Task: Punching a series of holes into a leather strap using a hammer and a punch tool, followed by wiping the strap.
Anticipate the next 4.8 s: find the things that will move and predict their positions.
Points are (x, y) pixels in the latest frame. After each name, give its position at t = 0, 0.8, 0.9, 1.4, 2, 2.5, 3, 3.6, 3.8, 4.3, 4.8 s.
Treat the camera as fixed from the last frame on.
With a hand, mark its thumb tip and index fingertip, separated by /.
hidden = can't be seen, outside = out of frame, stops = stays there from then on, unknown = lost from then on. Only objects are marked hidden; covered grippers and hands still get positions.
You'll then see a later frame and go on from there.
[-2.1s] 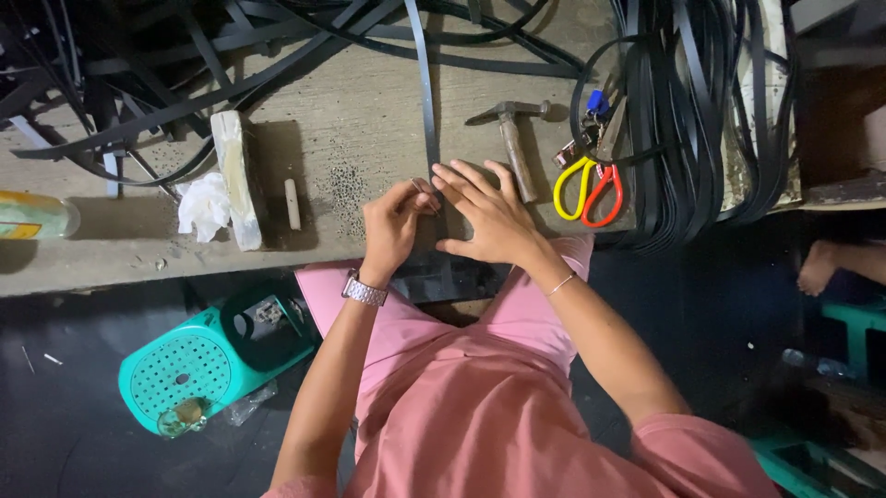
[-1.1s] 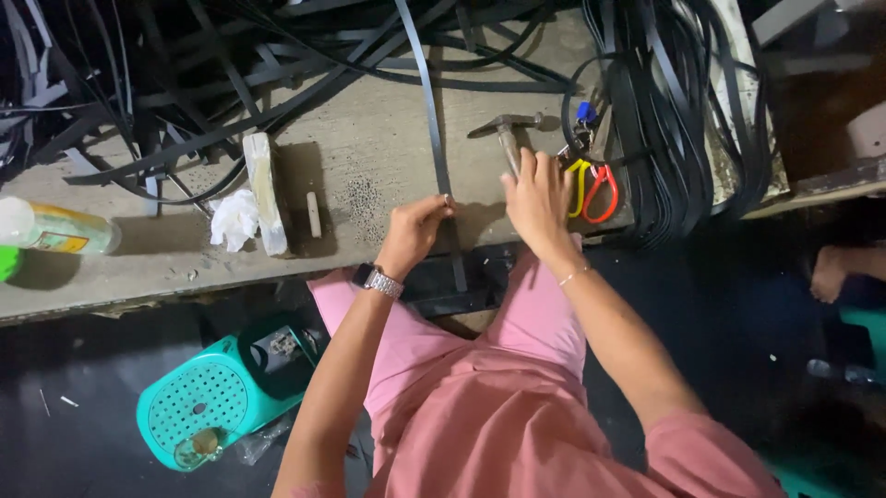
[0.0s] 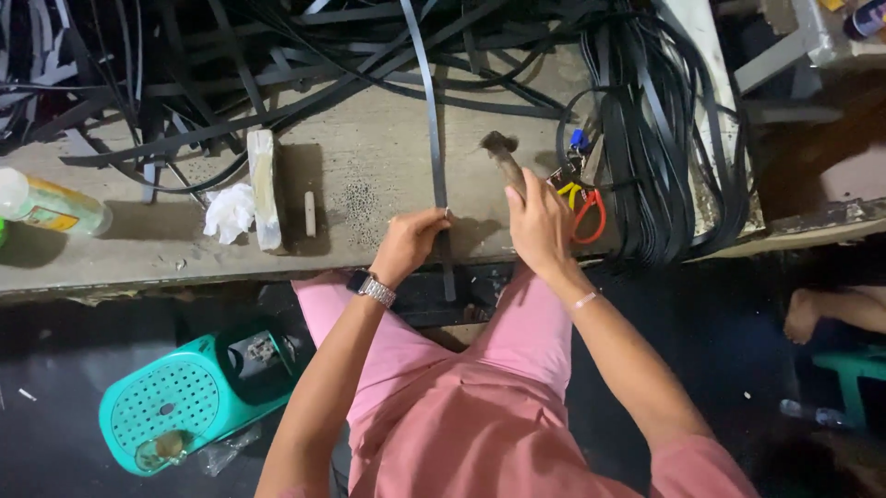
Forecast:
hammer with wooden handle: (509, 167) (503, 165) (503, 165) (503, 165) (509, 176) (501, 164) (496, 169) (496, 169) (496, 169) (496, 169) (476, 187)
thin metal hole punch: (447, 214) (430, 190) (430, 189) (438, 195) (444, 204) (442, 196) (424, 182) (429, 187) (430, 185) (440, 193) (443, 197)
left hand: (441, 218)/(453, 216) (436, 193)/(440, 193) (437, 192)/(441, 194) (439, 203)/(448, 202) (436, 209)/(448, 206) (438, 206)/(450, 202) (425, 183)/(432, 184) (429, 187)/(437, 190) (431, 187)/(439, 189) (433, 199)/(444, 198) (436, 202)/(446, 201)
right hand: (507, 190)/(520, 172) (444, 239)/(448, 206) (444, 239)/(449, 209) (493, 189)/(503, 165) (503, 208)/(502, 208) (501, 180)/(502, 161) (438, 233)/(446, 202) (439, 235)/(442, 193) (438, 236)/(442, 192) (489, 196)/(501, 168) (479, 206)/(491, 204)

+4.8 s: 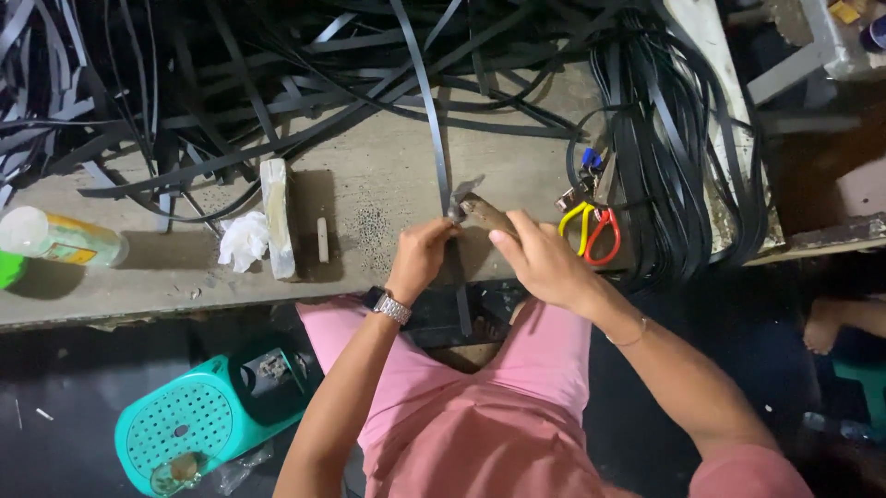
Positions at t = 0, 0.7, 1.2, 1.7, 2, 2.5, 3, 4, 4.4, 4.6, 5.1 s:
hammer with wooden handle: (490, 217) (515, 187) (516, 185) (516, 185) (516, 185) (516, 185) (516, 185) (506, 204) (492, 209) (529, 174) (522, 179)
thin metal hole punch: (455, 224) (453, 221) (421, 202) (435, 209) (436, 209) (437, 211) (437, 210) (451, 220) (453, 223) (448, 219) (436, 212)
left hand: (449, 229)/(458, 227) (449, 226)/(457, 225) (426, 206)/(436, 207) (434, 212)/(441, 216) (437, 212)/(444, 215) (436, 212)/(442, 217) (437, 212)/(446, 215) (444, 224)/(453, 225) (443, 227)/(453, 225) (446, 227)/(454, 224) (435, 210)/(442, 213)
right hand: (494, 237)/(505, 233) (515, 211)/(517, 184) (458, 261)/(456, 229) (458, 270)/(458, 232) (458, 270)/(459, 232) (455, 269)/(461, 233) (455, 270)/(461, 232) (503, 221)/(508, 215) (497, 224)/(513, 226) (525, 193)/(539, 187) (455, 251)/(456, 222)

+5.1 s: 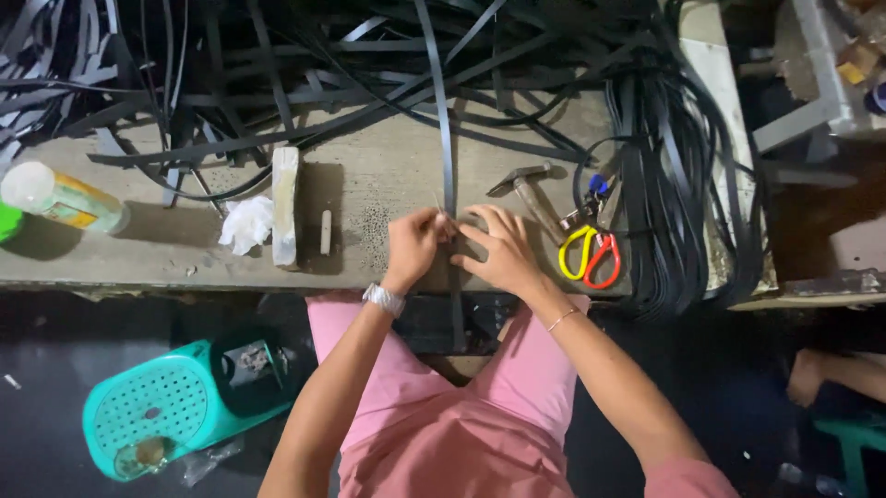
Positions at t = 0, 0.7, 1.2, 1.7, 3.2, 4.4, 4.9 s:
hammer with wooden handle: (530, 196) (530, 196) (530, 196) (487, 207) (518, 197) (516, 191) (484, 218)
right hand: (455, 257)/(460, 229) (454, 267)/(463, 233) (509, 213)/(528, 189) (490, 223)/(494, 217) (447, 265)/(461, 235) (506, 211)/(513, 192) (478, 232)/(483, 205)

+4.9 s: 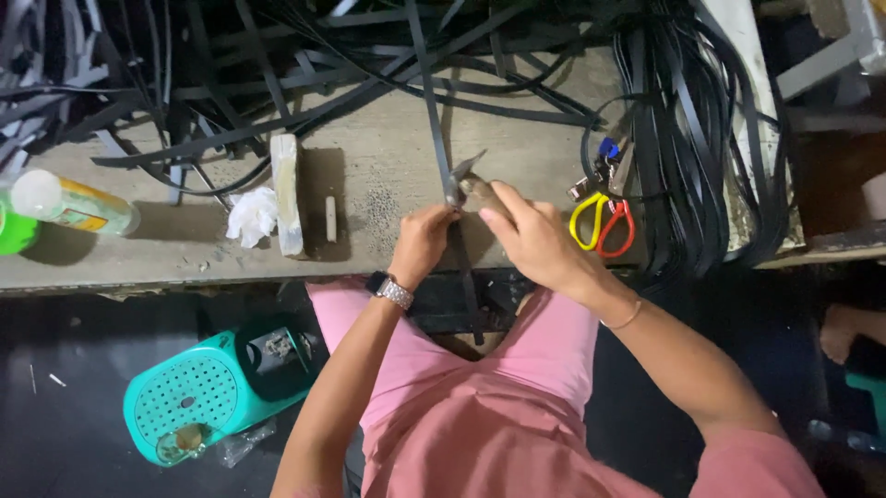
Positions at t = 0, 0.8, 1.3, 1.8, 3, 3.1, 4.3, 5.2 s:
hammer with wooden handle: (487, 196) (527, 172) stops
thin metal hole punch: (455, 209) (423, 181) (440, 192) (444, 196) (448, 197) (451, 195) (453, 196) (444, 195)
left hand: (450, 211)/(457, 211) (428, 186)/(438, 187) (441, 195)/(447, 199) (445, 199)/(450, 200) (450, 204)/(452, 204) (451, 205)/(453, 205) (453, 206)/(454, 207) (445, 200)/(448, 203)
right hand: (482, 211)/(486, 182) (457, 235)/(459, 206) (456, 245)/(465, 215) (457, 245)/(467, 217) (518, 189)/(535, 172) (519, 183)/(533, 168) (460, 224)/(462, 195) (454, 248)/(462, 212)

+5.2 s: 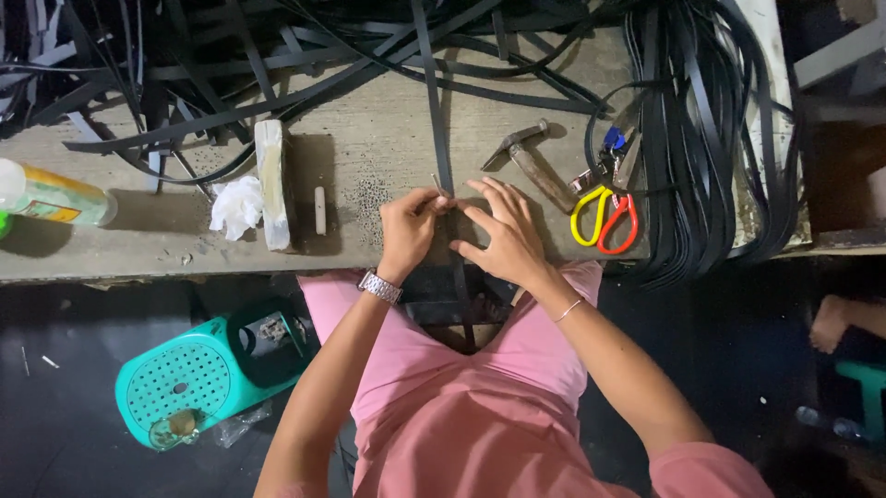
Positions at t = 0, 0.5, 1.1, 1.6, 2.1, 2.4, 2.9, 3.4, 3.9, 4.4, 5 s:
hammer with wooden handle: (527, 162) (527, 162) (484, 193) (512, 164) (522, 164) stops
thin metal hole punch: (440, 190) (442, 196) (451, 201) (451, 200) (428, 191) (412, 191) (447, 290) (458, 285) (460, 293) (406, 285) (432, 200)
left hand: (442, 195)/(445, 197) (443, 203)/(449, 204) (443, 207)/(452, 206) (441, 208)/(452, 204) (423, 182)/(433, 184) (401, 181)/(412, 182) (447, 299)/(457, 306) (456, 295)/(465, 303) (458, 302)/(464, 310) (411, 287)/(415, 280) (437, 200)/(442, 209)
right hand: (450, 245)/(459, 207) (493, 197)/(508, 171) (486, 217)/(501, 202) (506, 188)/(518, 173) (449, 231)/(452, 197) (451, 234)/(452, 202) (467, 244)/(464, 232) (474, 240)/(465, 227) (452, 244)/(447, 216) (449, 257)/(450, 216) (455, 248)/(456, 216)

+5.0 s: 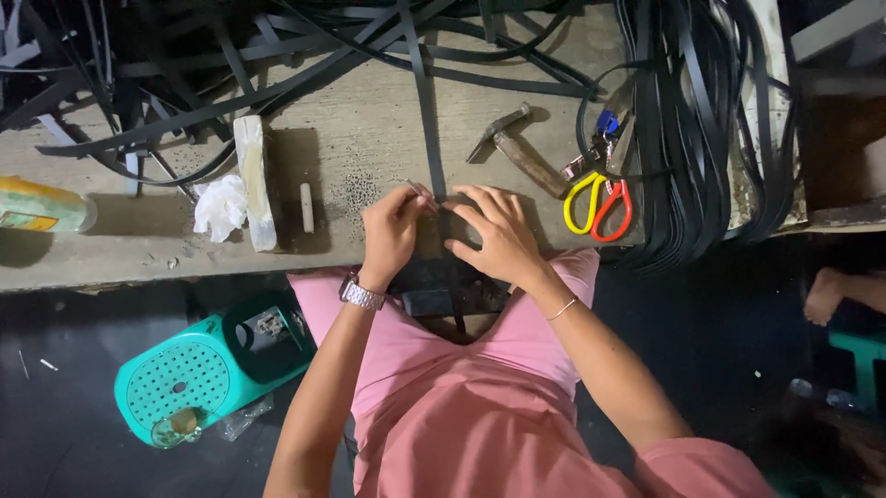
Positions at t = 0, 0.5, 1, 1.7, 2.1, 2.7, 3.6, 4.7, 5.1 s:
hammer with wooden handle: (515, 152) (515, 152) (516, 151) (484, 186) (508, 155) stops
thin metal hole punch: (421, 194) (427, 192) (446, 205) (445, 205) (443, 199) (409, 185) (376, 270) (303, 225) hidden
pale rectangular sharpening stone: (255, 183) (255, 183) (255, 183) (255, 183) (255, 183) (255, 183) (255, 183) (285, 195) (287, 195)
left hand: (426, 194)/(431, 203) (430, 193)/(436, 199) (436, 208)/(448, 209) (437, 210)/(448, 208) (437, 207)/(447, 204) (404, 180)/(409, 177) (376, 297)/(390, 290) (330, 244)/(298, 249) (324, 238)/(299, 241)
right hand: (447, 241)/(447, 209) (448, 242)/(452, 213) (515, 173)/(535, 148) (505, 214)/(504, 203) (514, 176)/(520, 157) (447, 230)/(454, 200) (387, 279)/(375, 276) (309, 239)/(300, 232) (295, 233)/(300, 226)

